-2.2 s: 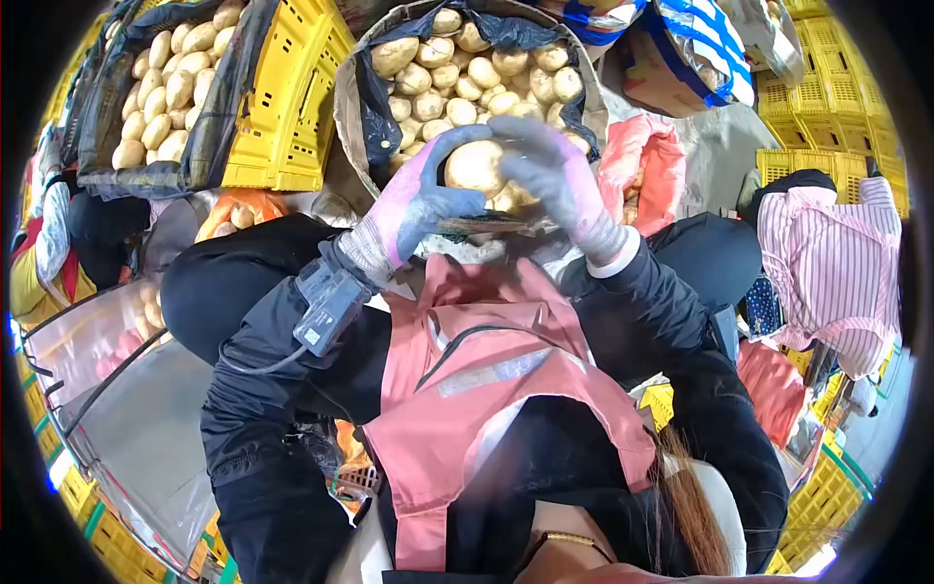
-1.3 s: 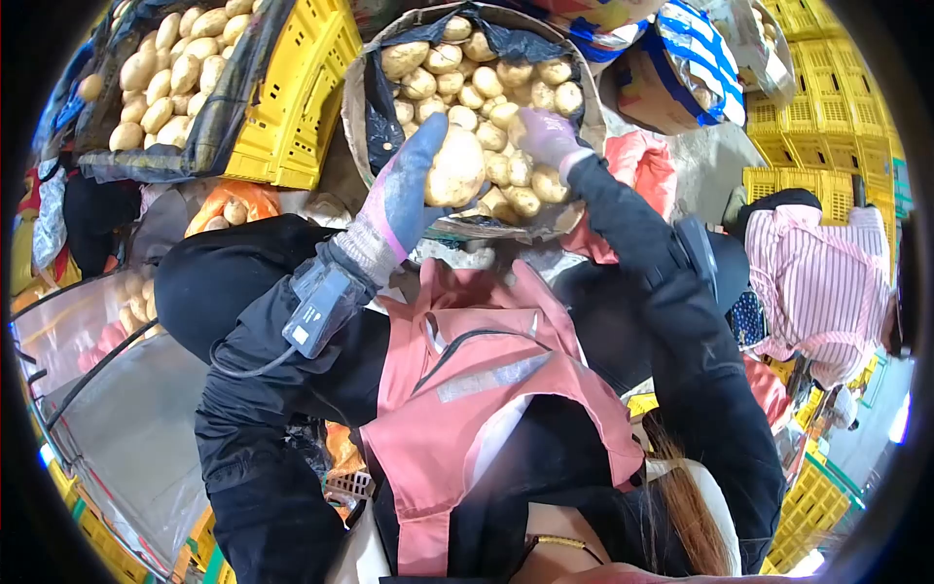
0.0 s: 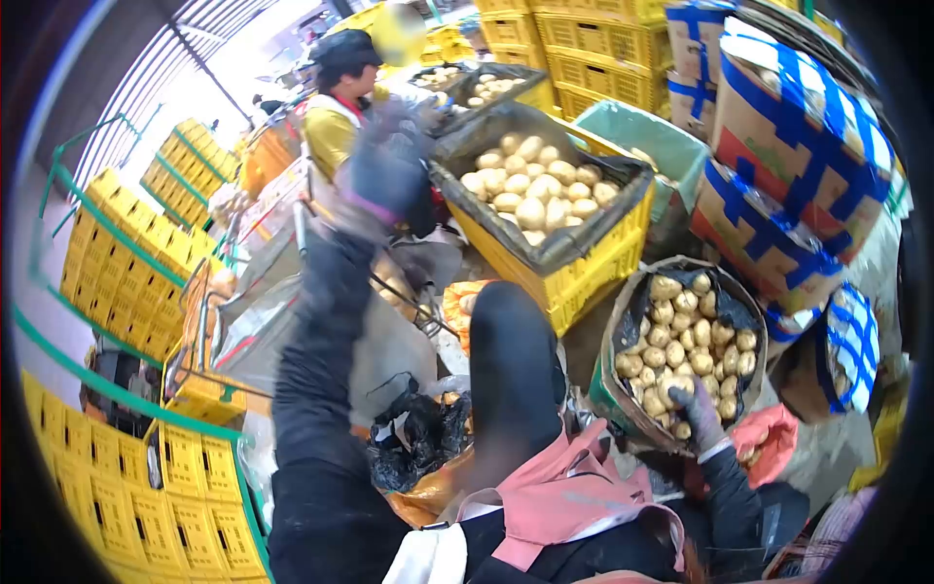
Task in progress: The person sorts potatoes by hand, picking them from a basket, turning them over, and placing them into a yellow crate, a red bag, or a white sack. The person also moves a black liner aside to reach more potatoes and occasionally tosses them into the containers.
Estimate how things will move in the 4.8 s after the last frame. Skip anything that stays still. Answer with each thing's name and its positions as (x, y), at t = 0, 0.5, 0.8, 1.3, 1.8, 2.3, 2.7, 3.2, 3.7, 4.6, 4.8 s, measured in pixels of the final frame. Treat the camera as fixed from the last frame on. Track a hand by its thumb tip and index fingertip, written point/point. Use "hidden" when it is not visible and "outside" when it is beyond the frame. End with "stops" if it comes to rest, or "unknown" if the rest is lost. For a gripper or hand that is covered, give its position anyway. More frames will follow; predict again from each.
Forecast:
round pale potato: (676, 390) (704, 373) (711, 365) (691, 367) (675, 313) (658, 393) (678, 395) (668, 399) hidden hidden hidden
large oval potato: hidden hidden hidden hidden hidden (703, 377) (709, 379) (703, 378) (576, 203) hidden hidden
left hand: (366, 125)/(394, 114) (697, 381)/(702, 351) (696, 357)/(697, 337) (698, 354)/(699, 345) (669, 288)/(679, 294) (686, 361)/(687, 356) (704, 400)/(715, 355) (703, 381)/(709, 351) (572, 200)/(592, 208) (689, 392)/(690, 358) (691, 378)/(692, 355)
right hand: (674, 391)/(680, 377) (730, 371)/(716, 361) (737, 370)/(721, 354) (728, 367)/(728, 357) (694, 420)/(698, 392) (722, 380)/(708, 351) (728, 377)/(710, 364) (729, 375)/(726, 365) (702, 375)/(705, 366) (673, 399)/(700, 360) (689, 392)/(700, 370)

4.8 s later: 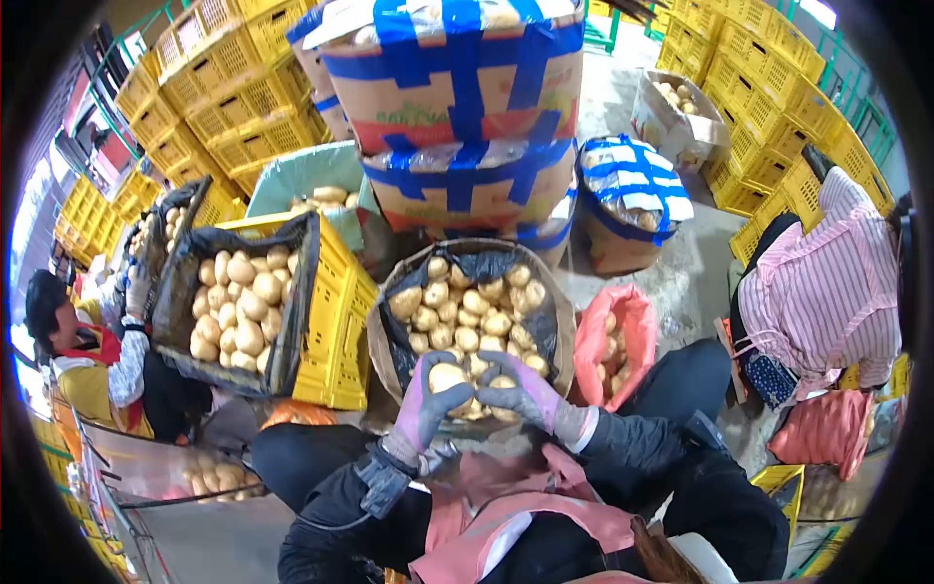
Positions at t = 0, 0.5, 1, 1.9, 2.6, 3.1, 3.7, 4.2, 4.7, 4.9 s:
small pale potato: (448, 383) (466, 406) (470, 365) (487, 437) hidden hidden hidden hidden hidden hidden
oval pale potato: (504, 397) (500, 438) (514, 403) (515, 387) hidden hidden hidden hidden hidden hidden
small round potato: hidden hidden hidden hidden hidden (449, 341) (136, 466) hidden hidden hidden
left hand: (468, 389)/(454, 365) (448, 341)/(466, 371) (462, 367)/(462, 342) (497, 397)/(517, 393) (280, 316)/(307, 297) (389, 347)/(392, 339) (121, 484)/(126, 450) (65, 445)/(62, 428) (418, 374)/(416, 351) (477, 411)/(458, 366)
right hand: (480, 399)/(480, 362) (477, 410)/(453, 400) (494, 387)/(484, 364) (520, 346)/(501, 326) (493, 333)/(490, 322) (454, 360)/(443, 328) (503, 368)/(501, 358) (515, 391)/(512, 380) (510, 398)/(496, 383) (466, 379)/(455, 377)

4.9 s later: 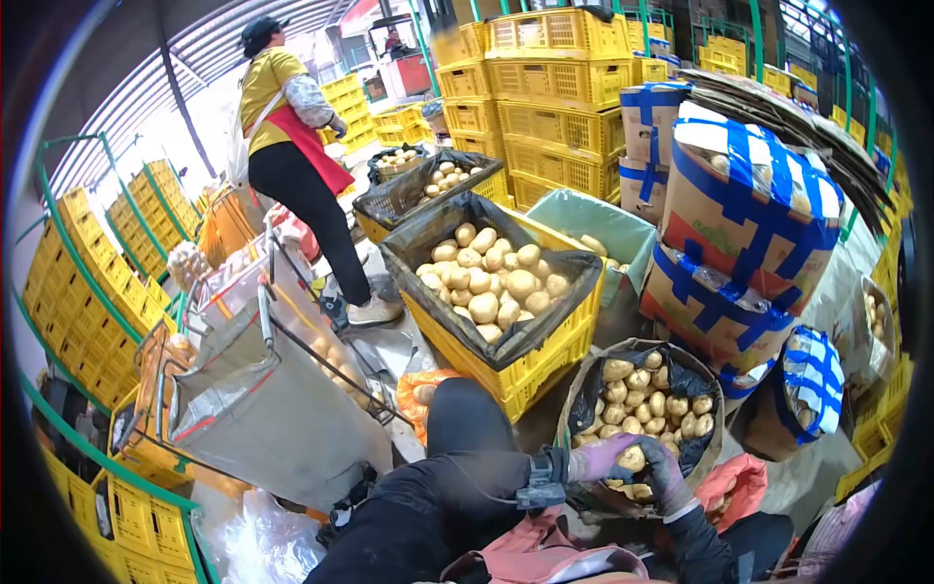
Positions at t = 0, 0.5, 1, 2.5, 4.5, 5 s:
left hand: (632, 474)/(642, 435) (641, 468)/(649, 437) (645, 460)/(653, 447) (641, 471)/(652, 439) (638, 440)/(645, 431) (666, 444)/(669, 428)
right hand: (647, 445)/(633, 441) (651, 449)/(640, 446) (638, 470)/(636, 450) (657, 446)/(636, 448) (673, 456)/(669, 429) (679, 459)/(679, 433)

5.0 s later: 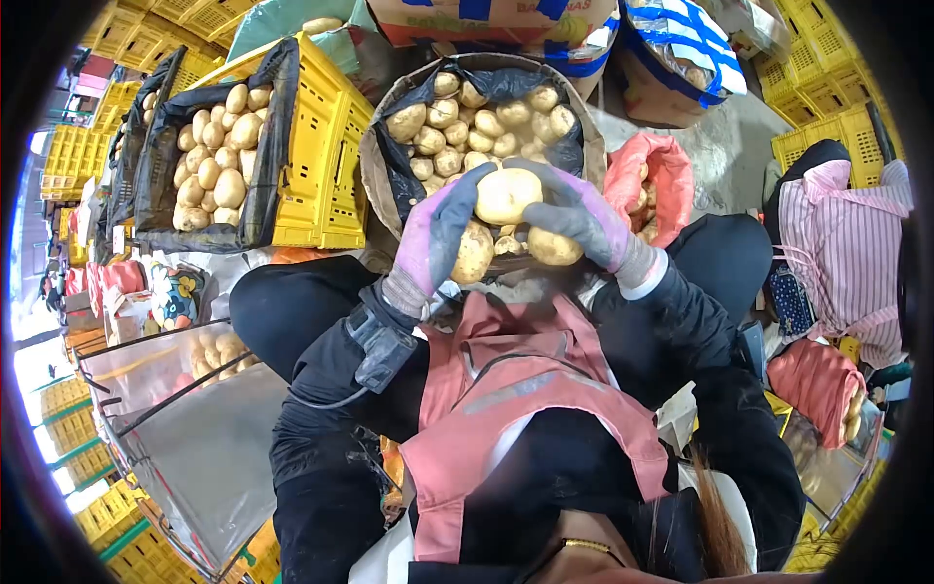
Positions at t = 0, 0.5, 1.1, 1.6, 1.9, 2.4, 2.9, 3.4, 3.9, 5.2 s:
speckled potato: (470, 253) (472, 248) (484, 273) (436, 219) (477, 205) (469, 217) (410, 201) hidden hidden hidden
smooth pale potato: (508, 196) (511, 179) (509, 215) (513, 199) (535, 174) (523, 185) (471, 160) hidden hidden hidden
small oval potato: (555, 244) (551, 233) (579, 168) (549, 256) (557, 238) (544, 249) (494, 230) hidden hidden hidden
left hand: (493, 200)/(491, 168) (473, 184)/(494, 186) (523, 238)/(512, 190) (413, 176)/(425, 154) (487, 221)/(472, 161) (435, 192)/(458, 173) (375, 203)/(366, 164) (216, 233)/(223, 198) (306, 182)/(315, 164) (366, 175)/(395, 160)
right hand: (527, 214)/(509, 168) (535, 189)/(513, 157) (587, 154)/(561, 143) (540, 187)/(493, 207) (571, 159)/(513, 168) (564, 183)/(509, 172) (501, 135)/(431, 159) (290, 73)/(293, 85) (457, 193)/(458, 166) (527, 164)/(518, 133)

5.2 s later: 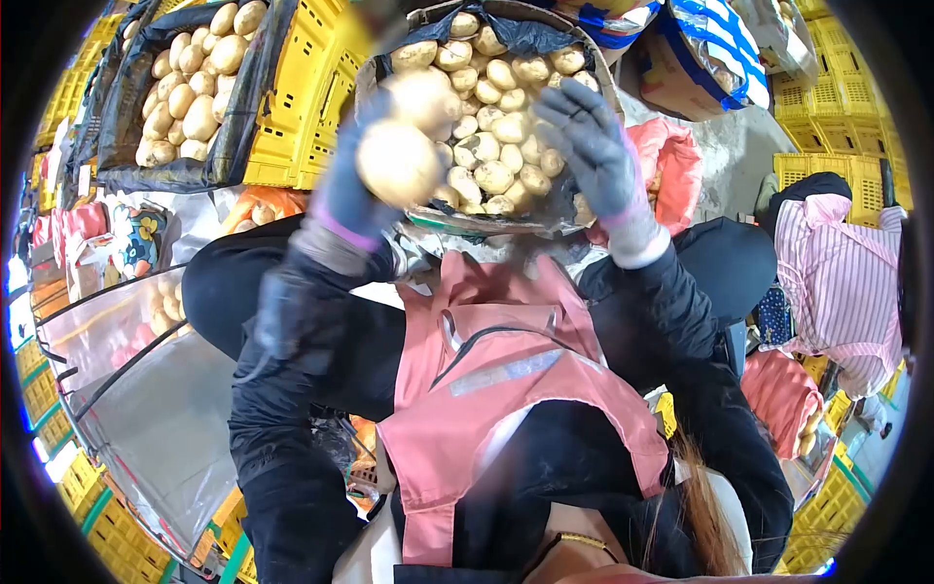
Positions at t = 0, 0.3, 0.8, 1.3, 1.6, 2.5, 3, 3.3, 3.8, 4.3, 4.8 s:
large round potato: hidden hidden (483, 163) (514, 160) (415, 97) (477, 239) hidden hidden hidden hidden hidden
large pale potato: hidden hidden hidden hidden hidden hidden hidden hidden (162, 144) (208, 70) (110, 179)
left hand: (376, 106)/(412, 94) (214, 96)/(265, 65) (330, 93)/(348, 74) (518, 187)/(499, 118) (392, 73)/(425, 61) (474, 156)/(494, 157) (292, 94)/(299, 75) (353, 82)/(388, 67) (303, 56)/(347, 35) (228, 94)/(210, 92) (70, 214)/(91, 169)
right hand: (574, 128)/(562, 90) (500, 160)/(502, 150) (484, 178)/(491, 153) (541, 160)/(533, 113) (511, 88)/(512, 81) (537, 139)/(521, 147) (499, 143)/(496, 134) (463, 143)/(463, 126) (474, 167)/(479, 138) (459, 164)/(481, 136) (478, 165)/(478, 153)

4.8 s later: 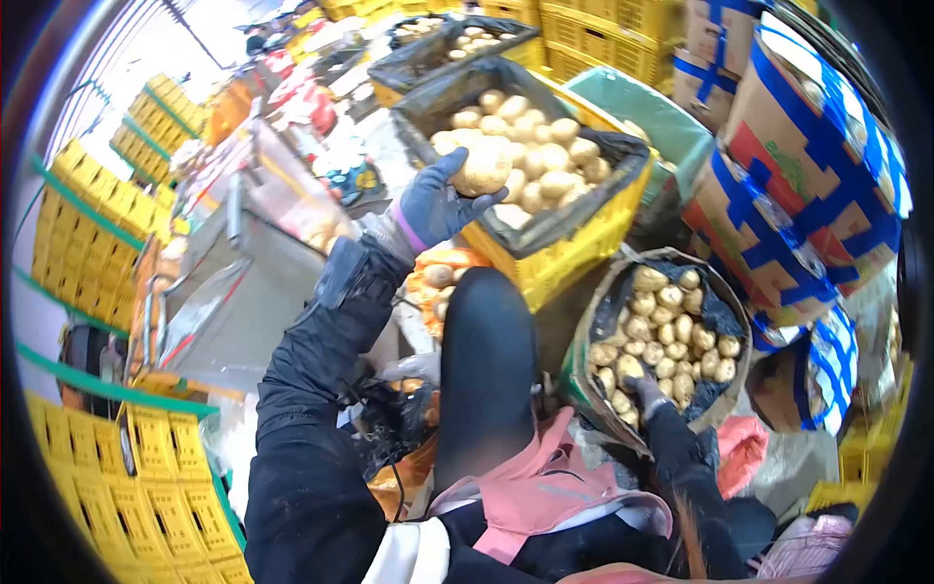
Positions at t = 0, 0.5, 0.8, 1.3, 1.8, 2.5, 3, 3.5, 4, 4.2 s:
large pale potato: (480, 165) (195, 160) hidden hidden hidden hidden hidden hidden hidden hidden
large oblong potato: (629, 371) (641, 381) (665, 359) (669, 362) (668, 362) (644, 376) (646, 366) (618, 297) (489, 104) (489, 104)
left hand: (452, 144)/(483, 144) (308, 85)/(332, 70) (662, 358)/(652, 315) (694, 359)/(691, 339) (688, 398)/(706, 338) (678, 369)/(680, 358) (662, 343)/(668, 338) (633, 287)/(648, 293) (591, 194)/(606, 191) (604, 193)/(618, 187)
right hand: (628, 379)/(631, 370) (648, 392)/(641, 392) (683, 398)/(666, 382) (711, 402)/(718, 364) (704, 411)/(730, 366) (666, 415)/(698, 372) (684, 409)/(702, 364) (706, 398)/(703, 366) (662, 356)/(666, 345) (645, 292)/(649, 266)

